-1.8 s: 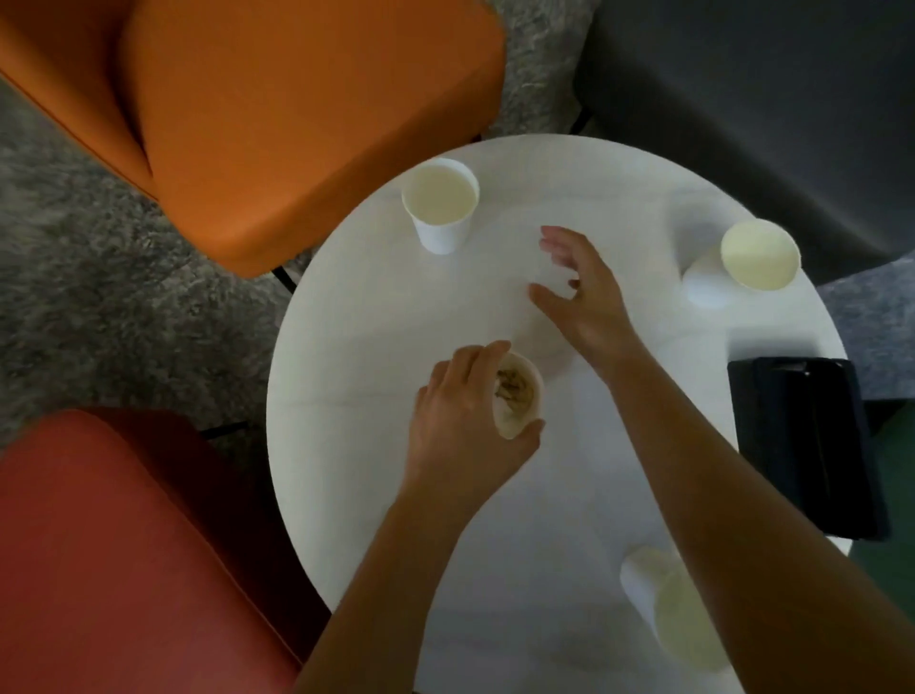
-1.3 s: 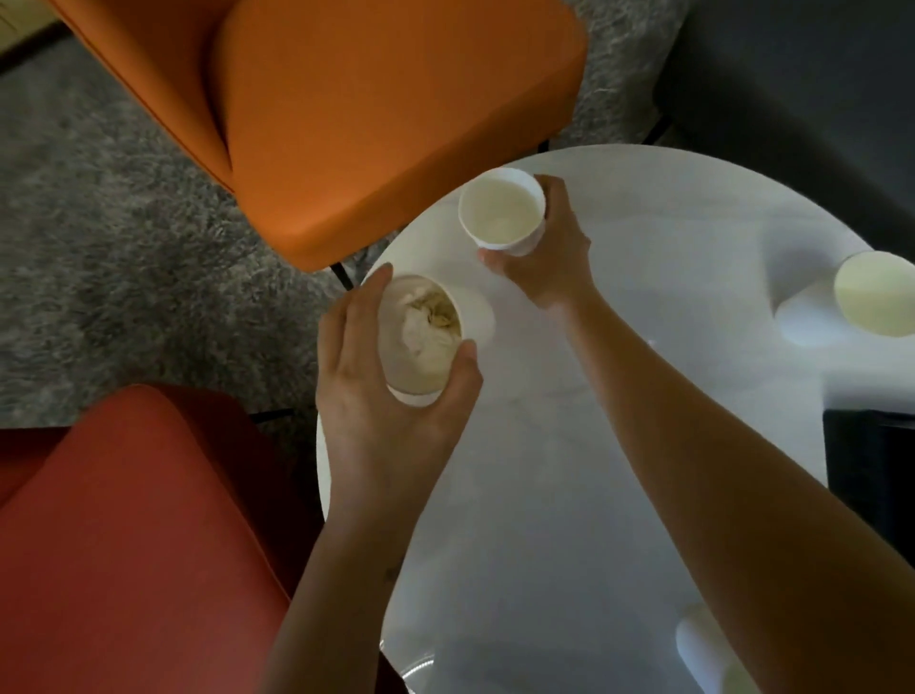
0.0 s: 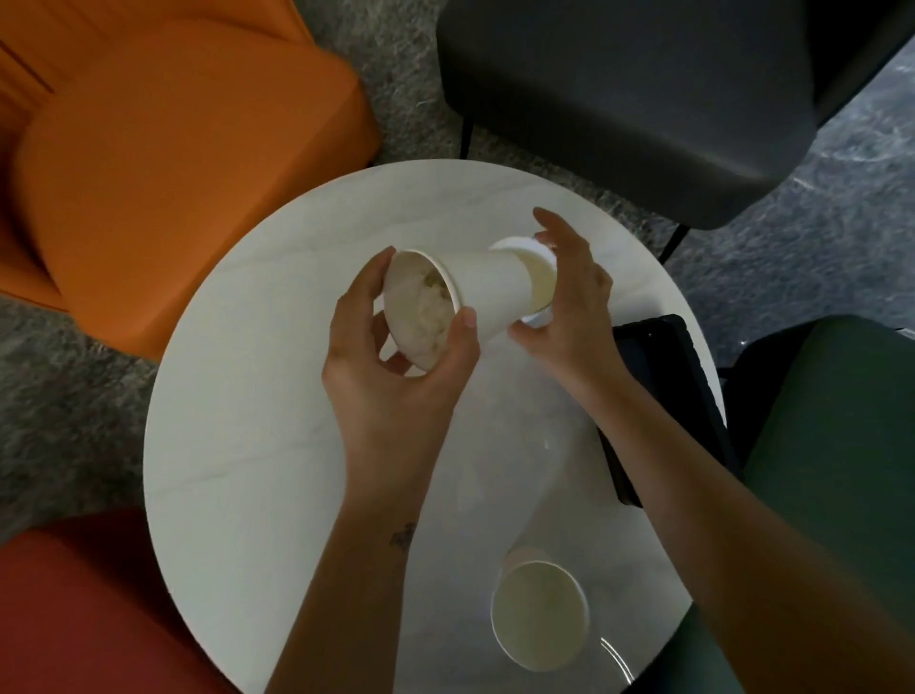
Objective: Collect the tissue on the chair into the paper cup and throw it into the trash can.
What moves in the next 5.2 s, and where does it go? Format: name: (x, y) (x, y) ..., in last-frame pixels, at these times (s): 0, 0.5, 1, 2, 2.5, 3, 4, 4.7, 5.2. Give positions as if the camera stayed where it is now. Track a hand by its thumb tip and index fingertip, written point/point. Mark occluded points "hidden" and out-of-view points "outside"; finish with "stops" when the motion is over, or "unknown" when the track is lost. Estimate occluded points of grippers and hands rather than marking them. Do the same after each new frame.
white paper cup with scraps inside: (436, 305) (437, 406) (418, 518) (524, 517) stops
crumpled white tissue: hidden hidden hidden outside outside outside outside (550, 520) (509, 494)
left hand: (473, 309)/(389, 245) (476, 430)/(426, 341) (465, 534)/(415, 444) (554, 539)/(528, 436) (817, 619)/(787, 504) outside outside (582, 558)/(582, 529) (499, 523)/(490, 503)
right hand: (495, 314)/(540, 220) (411, 442)/(456, 335) (457, 644)/(524, 522) (488, 526)/(569, 461) (788, 567)/(815, 535) outside outside (567, 530)/(562, 517) (501, 513)/(522, 503)

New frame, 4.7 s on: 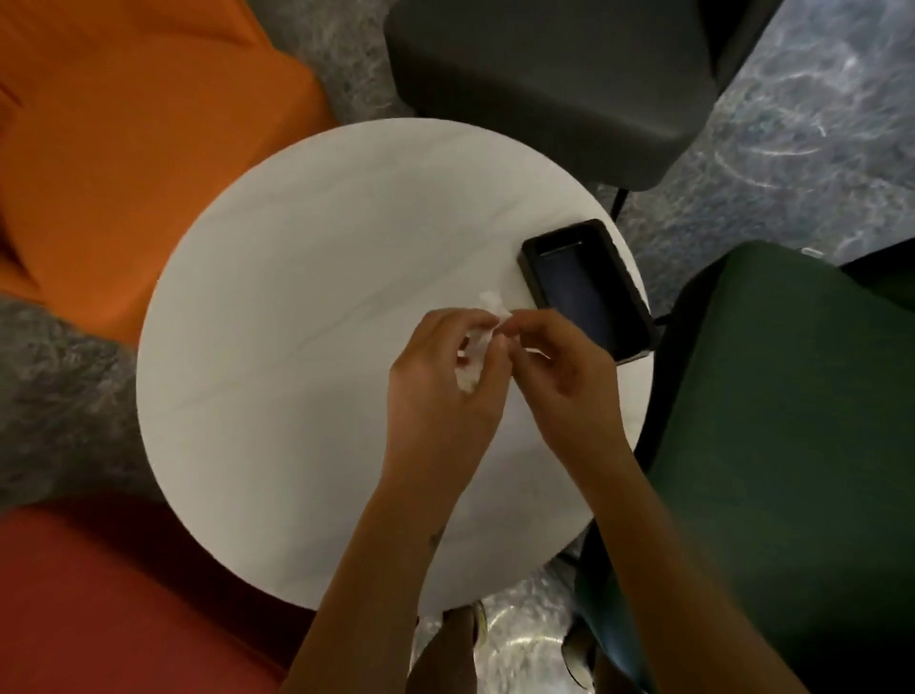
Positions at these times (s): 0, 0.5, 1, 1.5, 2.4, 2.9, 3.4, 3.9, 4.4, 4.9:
white paper cup with scraps inside: (475, 366) (475, 366) (475, 366) (482, 360) (502, 120) hidden hidden hidden hidden hidden
crumpled white tissue: (485, 326) (465, 359) (466, 365) (485, 365) (497, 144) hidden hidden hidden hidden hidden
black plastic tray: (588, 291) (588, 291) (588, 291) (588, 291) (641, 164) hidden hidden hidden hidden hidden
left hand: (506, 333)/(507, 318) (456, 374)/(448, 366) (449, 371)/(452, 345) (519, 397)/(482, 309) (569, 162)/(498, 16) unknown
right hand: (501, 340)/(496, 328) (459, 376)/(476, 364) (479, 358)/(485, 373) (553, 293)/(559, 272) (592, 170)/(710, 38) unknown

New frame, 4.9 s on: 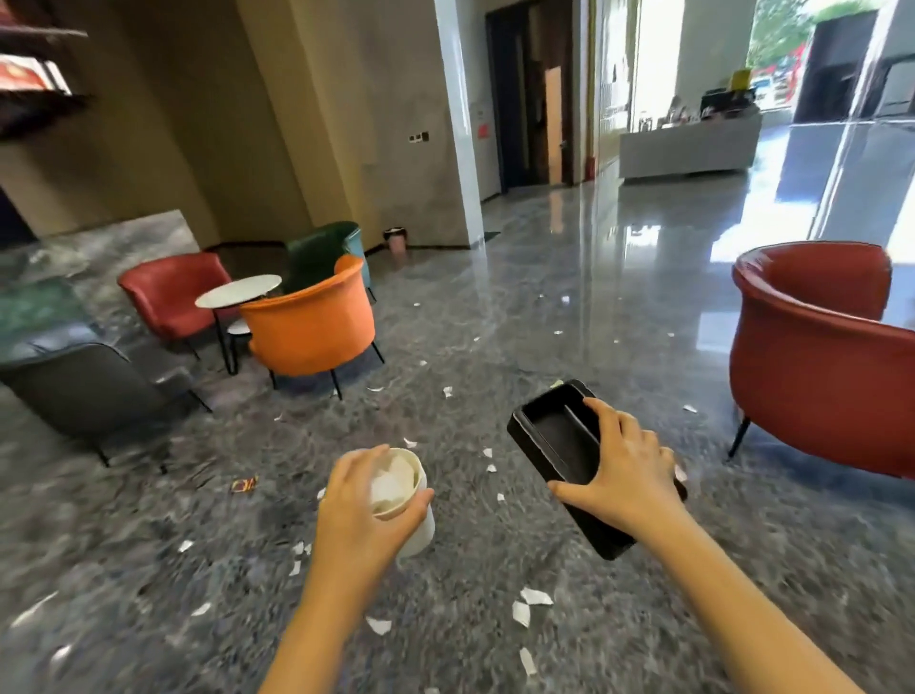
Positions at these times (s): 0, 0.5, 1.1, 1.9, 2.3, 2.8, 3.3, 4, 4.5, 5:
white paper cup with scraps inside: (402, 497) (377, 316) (396, 247) (391, 208) (401, 195) (391, 194) (392, 187) (379, 181) (380, 183) (382, 196)
crumpled white tissue: (390, 484) (370, 311) (392, 244) (389, 206) (399, 194) (389, 193) (391, 186) (378, 180) (379, 182) (381, 195)
black plastic tray: (583, 461) (467, 292) (452, 239) (426, 199) (428, 191) (412, 187) (409, 183) (394, 179) (393, 183) (391, 195)
left hand: (428, 487)/(399, 444) (388, 312)/(372, 296) (402, 244)/(393, 236) (396, 207)/(389, 202) (405, 194)/(400, 190) (394, 194)/(390, 190) (395, 187)/(392, 183) (382, 181)/(378, 177) (382, 183)/(379, 180) (384, 197)/(381, 193)
right hand: (543, 478)/(588, 391) (453, 303)/(474, 266) (444, 247)/(460, 227) (422, 207)/(430, 193) (425, 197)/(431, 186) (409, 193)/(413, 184) (407, 188)/(411, 180) (393, 184)/(395, 177) (391, 187)/(395, 182) (389, 200)/(395, 197)

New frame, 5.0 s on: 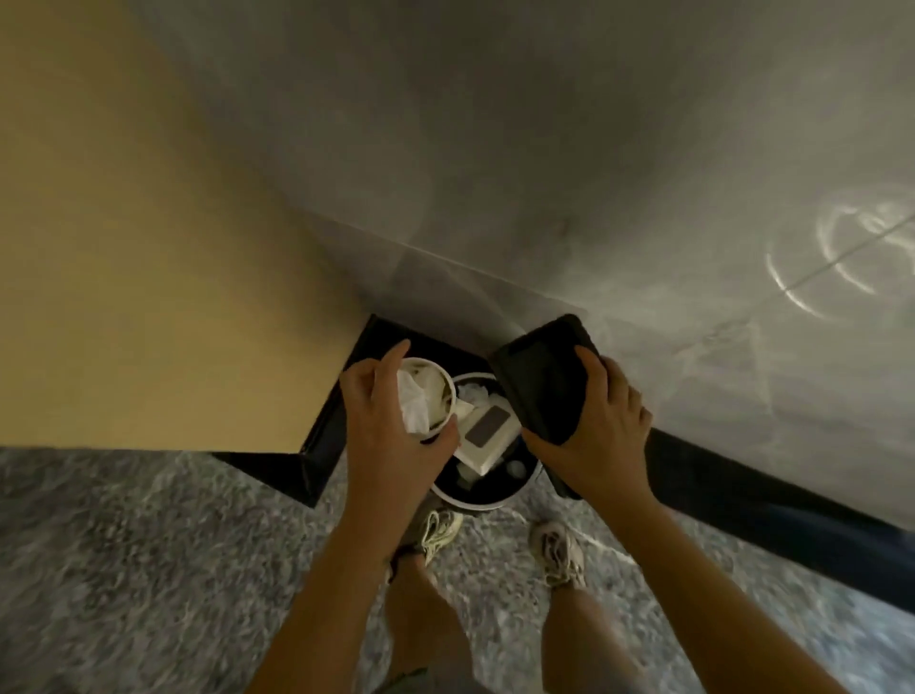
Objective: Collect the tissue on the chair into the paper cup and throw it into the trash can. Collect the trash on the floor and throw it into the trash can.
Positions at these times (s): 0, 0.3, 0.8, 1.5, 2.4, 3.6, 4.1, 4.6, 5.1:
white paper cup with scraps inside: (425, 399) (443, 399) (450, 417) hidden hidden hidden hidden hidden hidden
crumpled white tissue: (413, 401) (438, 400) (449, 418) hidden hidden hidden hidden hidden hidden
black plastic tray: (556, 393) (502, 420) (489, 426) (480, 412) hidden hidden hidden hidden hidden
left hand: (458, 423)/(408, 347) (462, 414)/(439, 367) (459, 432)/(451, 398) (487, 395)/(489, 371) unknown
right hand: (522, 423)/(582, 347) (477, 436)/(536, 408) (463, 434)/(517, 421) (502, 400)/(532, 391) unknown

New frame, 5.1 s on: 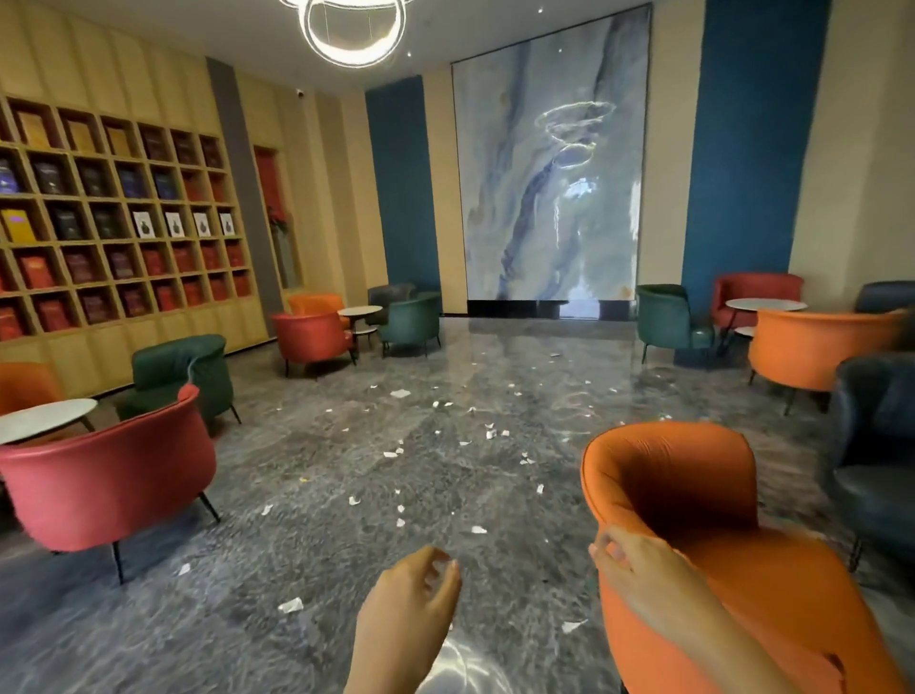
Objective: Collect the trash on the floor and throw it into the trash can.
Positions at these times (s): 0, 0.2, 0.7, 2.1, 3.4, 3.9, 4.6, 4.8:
left hand: (459, 566)/(460, 573) (454, 471)/(454, 474) (462, 350)/(463, 351) (537, 299)/(536, 301) (568, 281)/(566, 279) (573, 275)/(572, 273) (576, 270)/(574, 269) (574, 267)/(572, 267)
right hand: (589, 539)/(593, 549) (538, 456)/(544, 465) (511, 350)/(514, 358) (563, 302)/(565, 304) (583, 283)/(586, 280) (588, 279)/(591, 276) (591, 270)/(591, 268) (587, 268)/(587, 266)

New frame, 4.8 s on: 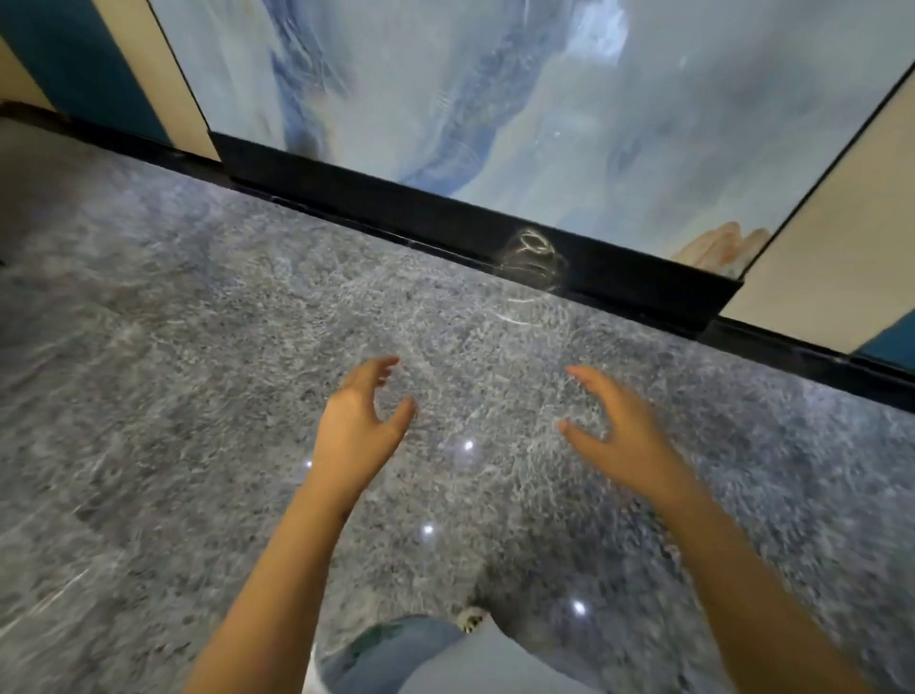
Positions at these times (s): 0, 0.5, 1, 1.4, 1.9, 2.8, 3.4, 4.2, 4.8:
left hand: (414, 392)/(398, 355) (338, 346)/(303, 332) (274, 571)/(225, 599) outside outside outside outside outside outside
right hand: (556, 421)/(566, 365) (429, 278)/(404, 249) (280, 382)/(227, 375) (190, 471)/(123, 488) (5, 636)/outside outside outside outside outside

